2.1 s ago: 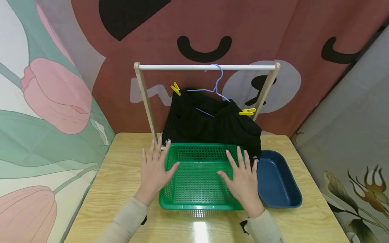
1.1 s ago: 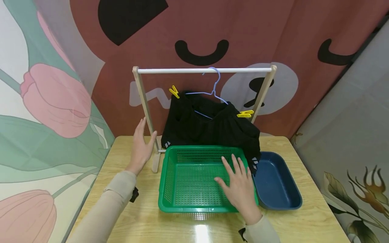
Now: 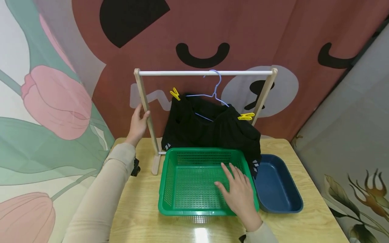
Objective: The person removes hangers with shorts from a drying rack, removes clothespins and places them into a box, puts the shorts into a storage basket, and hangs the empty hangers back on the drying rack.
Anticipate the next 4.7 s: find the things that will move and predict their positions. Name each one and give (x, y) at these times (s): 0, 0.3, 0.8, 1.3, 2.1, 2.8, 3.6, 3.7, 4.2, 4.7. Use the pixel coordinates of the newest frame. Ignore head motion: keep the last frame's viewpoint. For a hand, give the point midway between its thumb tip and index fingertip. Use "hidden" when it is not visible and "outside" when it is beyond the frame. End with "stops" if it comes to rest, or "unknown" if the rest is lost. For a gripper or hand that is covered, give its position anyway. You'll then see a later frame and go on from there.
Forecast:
black shorts: (210, 131) (210, 131) (210, 131) (210, 131) (210, 131) (210, 132) (212, 128) (211, 129) (213, 138) (213, 142)
light blue hanger: (214, 98) (214, 98) (214, 98) (214, 98) (214, 98) (212, 98) (215, 93) (215, 94) (217, 110) (218, 124)
yellow clothespin: (246, 117) (246, 117) (246, 117) (246, 117) (246, 117) (245, 117) (252, 112) (252, 114) (259, 127) (260, 138)
yellow clothespin: (175, 94) (175, 94) (175, 94) (175, 94) (175, 94) (174, 94) (174, 88) (172, 89) (165, 107) (164, 122)
right hand: (220, 173) (220, 171) (226, 166) (244, 139) (248, 126) (247, 123) (254, 118) (255, 119) (261, 135) (262, 143)

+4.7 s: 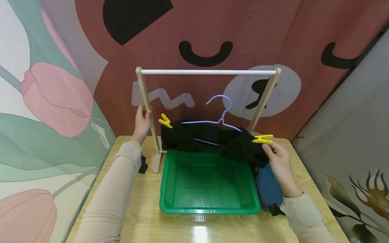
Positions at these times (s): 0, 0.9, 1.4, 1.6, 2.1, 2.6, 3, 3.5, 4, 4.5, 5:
black shorts: (214, 142) (212, 150) (211, 149) (211, 149) (211, 153) (209, 155) (208, 156) (209, 154) (207, 151) (208, 158) (208, 152)
light blue hanger: (220, 124) (219, 136) (218, 136) (218, 136) (213, 141) (208, 142) (206, 141) (204, 139) (201, 137) (204, 142) (199, 135)
yellow clothespin: (263, 139) (257, 151) (257, 149) (257, 149) (253, 147) (248, 148) (246, 145) (244, 141) (243, 136) (245, 132) (253, 133)
yellow clothespin: (165, 121) (166, 132) (164, 131) (164, 131) (160, 145) (156, 147) (155, 149) (154, 151) (153, 153) (155, 157) (153, 157)
left hand: (151, 106) (139, 106) (156, 124) (159, 131) (163, 150) (159, 154) (158, 157) (157, 159) (157, 160) (157, 165) (156, 164)
right hand: (264, 144) (258, 154) (258, 152) (258, 152) (255, 152) (251, 152) (251, 147) (249, 140) (249, 135) (252, 131) (258, 133)

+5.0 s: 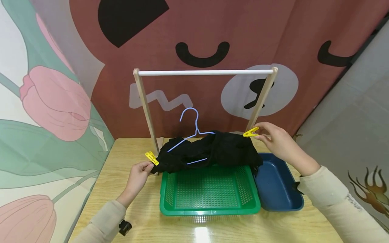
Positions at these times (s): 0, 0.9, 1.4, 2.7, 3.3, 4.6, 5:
yellow clothespin: (251, 132) (271, 151) (272, 166) (269, 188) stops
right hand: (256, 132) (275, 150) (274, 165) (271, 185) (272, 182) (267, 166) (258, 163)

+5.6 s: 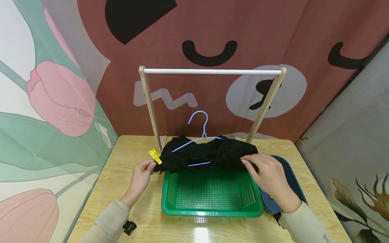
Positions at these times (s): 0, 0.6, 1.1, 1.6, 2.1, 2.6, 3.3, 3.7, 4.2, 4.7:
black shorts: (210, 155) (210, 154) (209, 148) (220, 154) (211, 155) stops
right hand: (244, 162) (220, 160) (198, 161) (181, 160) (160, 161) (154, 154) (152, 159) (151, 161) (149, 158) (152, 163)

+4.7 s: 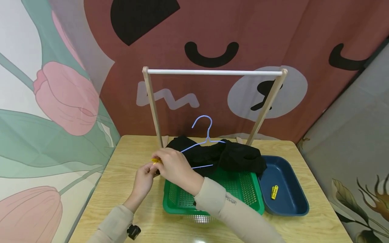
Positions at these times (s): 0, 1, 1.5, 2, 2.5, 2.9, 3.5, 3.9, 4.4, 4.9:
yellow clothespin: (156, 161) (189, 180) (214, 183) (243, 188) (270, 184) (280, 190) (284, 195) (280, 196) (278, 198) (278, 201)
right hand: (155, 161) (184, 184) (209, 186) (238, 190) (268, 187) (279, 193) (282, 199) (278, 201) (278, 201) (279, 192)

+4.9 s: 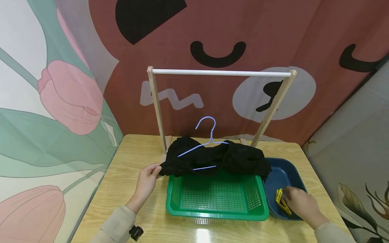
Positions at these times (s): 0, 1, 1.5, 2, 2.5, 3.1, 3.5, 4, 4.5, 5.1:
left hand: (164, 167) (164, 167) (164, 167) (164, 167) (164, 167) (164, 167) (165, 166) (167, 163) (171, 154) (183, 149)
right hand: (285, 196) (272, 166) (261, 156) (251, 148) (243, 147) (245, 150) (246, 150) (248, 151) (250, 150) (246, 151)

